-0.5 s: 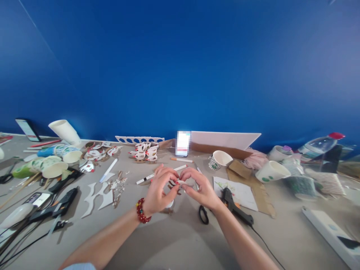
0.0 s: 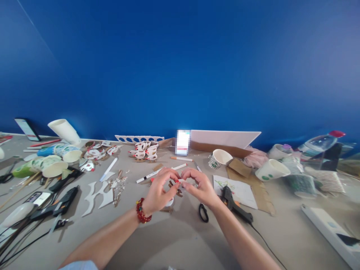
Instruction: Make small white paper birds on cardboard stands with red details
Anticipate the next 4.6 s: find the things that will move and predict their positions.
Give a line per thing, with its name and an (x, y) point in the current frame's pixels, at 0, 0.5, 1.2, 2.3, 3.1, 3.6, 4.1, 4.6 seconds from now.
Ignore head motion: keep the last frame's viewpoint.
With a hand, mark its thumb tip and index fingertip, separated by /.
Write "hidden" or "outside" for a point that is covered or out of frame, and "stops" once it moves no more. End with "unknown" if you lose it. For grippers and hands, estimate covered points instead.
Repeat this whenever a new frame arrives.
left hand: (179, 183)/(178, 184) (178, 183)/(177, 184) (177, 183)/(176, 185) (177, 180)/(176, 182) (178, 186)/(179, 186) (177, 191)/(180, 189) (177, 190)/(180, 188) (174, 178)/(174, 179)
right hand: (183, 182)/(184, 183) (182, 181)/(184, 184) (186, 178)/(188, 180) (184, 178)/(183, 177) (185, 187)/(186, 186) (187, 190)/(183, 192) (185, 189)/(183, 188) (186, 179)/(186, 179)

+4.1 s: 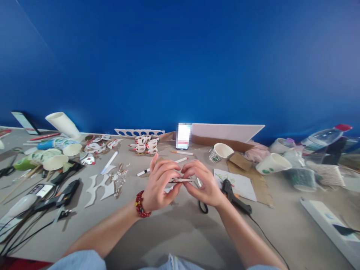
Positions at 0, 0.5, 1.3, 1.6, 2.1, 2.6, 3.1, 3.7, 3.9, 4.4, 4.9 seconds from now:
white paper bird on cardboard stand: (181, 180) (178, 173) (134, 150) (136, 152) stops
white paper bird on cardboard stand: (168, 194) (168, 194) (168, 194) (168, 194) (168, 194) (168, 194) (168, 194) (168, 194) (169, 192) (171, 186) (176, 174)
left hand: (178, 182)/(180, 181) (174, 171)/(175, 172) (141, 150)/(141, 151) (138, 151)/(138, 153) (137, 153)/(137, 155) (136, 153)/(136, 155) (160, 168)/(162, 168) (164, 195)/(166, 189) (164, 194)/(169, 189) (167, 189)/(171, 181) (176, 177)/(174, 175)
right hand: (186, 182)/(184, 180) (187, 172)/(187, 172) (182, 176)/(182, 171) (183, 176)/(182, 173) (183, 177)/(182, 175) (184, 177)/(183, 175) (184, 179)/(183, 178) (180, 183)/(180, 182) (178, 185)/(178, 183) (179, 186)/(178, 185) (185, 176)/(184, 174)

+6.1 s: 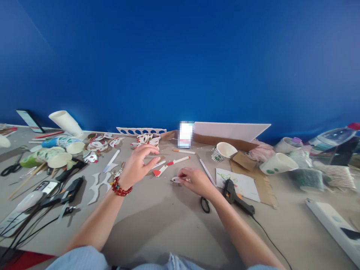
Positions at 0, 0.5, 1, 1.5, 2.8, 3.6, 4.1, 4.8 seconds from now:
white paper bird on cardboard stand: (177, 180) (176, 185) (173, 187) stops
red paper scrap with white edge: (157, 173) (158, 173) (173, 169) (176, 173) (175, 173) (169, 166) (172, 168) (163, 160)
black-handled scissors: (205, 200) (205, 200) (205, 200) (205, 200) (205, 200) (206, 194) (211, 186) (173, 174)
left hand: (158, 158)/(159, 155) (157, 175)/(158, 172) (172, 172)/(174, 167) (174, 173)/(176, 169) (176, 175)/(175, 179) (172, 165)/(172, 173) (174, 169)/(176, 174) (165, 161)/(170, 165)
right hand: (181, 179)/(181, 179) (179, 184)/(178, 182) (180, 175)/(179, 175) (184, 175)/(185, 180) (184, 174)/(184, 178) (212, 202)/(213, 198) (212, 192)/(214, 186) (174, 180)/(175, 182)

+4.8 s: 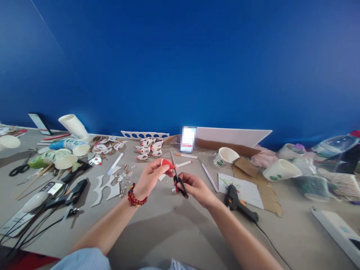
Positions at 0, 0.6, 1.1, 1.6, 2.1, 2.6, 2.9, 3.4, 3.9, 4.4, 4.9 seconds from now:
red paper scrap with white edge: (166, 164) (163, 162) (164, 162) (164, 162) (164, 163) (164, 163) (164, 162) (162, 164) (162, 165) (165, 167) (161, 172)
black-handled scissors: (177, 177) (176, 179) (175, 179) (175, 179) (175, 180) (176, 180) (175, 179) (175, 181) (174, 180) (178, 179) (185, 182)
left hand: (169, 165)/(174, 169) (166, 163)/(170, 168) (167, 162)/(172, 167) (167, 162)/(172, 167) (167, 163)/(173, 168) (166, 163)/(172, 167) (167, 164)/(170, 167) (169, 166)/(168, 169) (169, 166)/(167, 169) (167, 162)/(166, 164) (164, 158)/(162, 159)
right hand: (177, 183)/(178, 186) (178, 190)/(179, 191) (175, 191)/(179, 192) (173, 191)/(180, 192) (173, 190)/(181, 193) (172, 189)/(182, 193) (171, 190)/(183, 191) (172, 190)/(182, 191) (172, 188)/(181, 190) (177, 185)/(185, 188) (184, 188)/(193, 190)

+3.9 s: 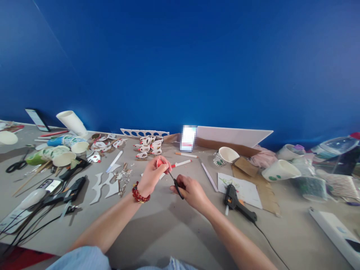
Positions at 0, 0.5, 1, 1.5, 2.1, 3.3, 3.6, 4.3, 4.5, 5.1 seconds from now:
red paper scrap with white edge: (162, 164) (165, 165) (161, 171) (161, 171) hidden hidden hidden hidden hidden hidden
black-handled scissors: (174, 179) (177, 178) (185, 181) (192, 185) (192, 169) stops
tiny red paper cutout: hidden hidden (153, 154) (167, 158) (179, 174) (182, 178) stops
left hand: (169, 165)/(167, 168) (167, 161)/(166, 163) (164, 156)/(162, 157) (166, 157)/(167, 157) (178, 170)/(177, 171) (181, 177)/(182, 180) (180, 175)/(179, 177) (180, 175)/(180, 178) (183, 177)/(181, 179) (183, 177)/(182, 180)
right hand: (171, 187)/(180, 189) (177, 184)/(185, 187) (184, 187)/(193, 189) (193, 193)/(200, 192) (185, 180)/(188, 174) stops

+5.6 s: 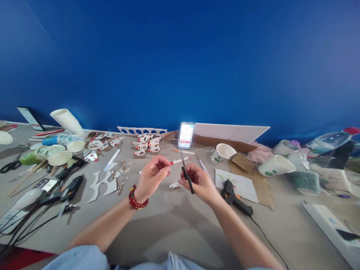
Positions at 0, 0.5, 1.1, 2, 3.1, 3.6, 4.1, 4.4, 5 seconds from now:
black-handled scissors: (185, 170) (177, 177) (177, 176) (177, 175) (177, 174) (189, 166) stops
tiny red paper cutout: (171, 164) (170, 163) (170, 163) (171, 162) (170, 162) (171, 162) (180, 173) (182, 174) (182, 175)
left hand: (170, 166)/(170, 167) (169, 164)/(167, 163) (169, 164)/(168, 164) (170, 164)/(169, 165) (168, 163)/(167, 166) (169, 164)/(169, 166) (179, 173)/(176, 173) (181, 175)/(178, 176) (182, 176)/(179, 177)
right hand: (177, 181)/(185, 178) (173, 188)/(180, 184) (172, 184)/(182, 186) (173, 183)/(183, 184) (173, 183)/(184, 185) (183, 173)/(188, 173) (181, 175)/(185, 171) (182, 176)/(186, 171) (183, 177)/(186, 171)

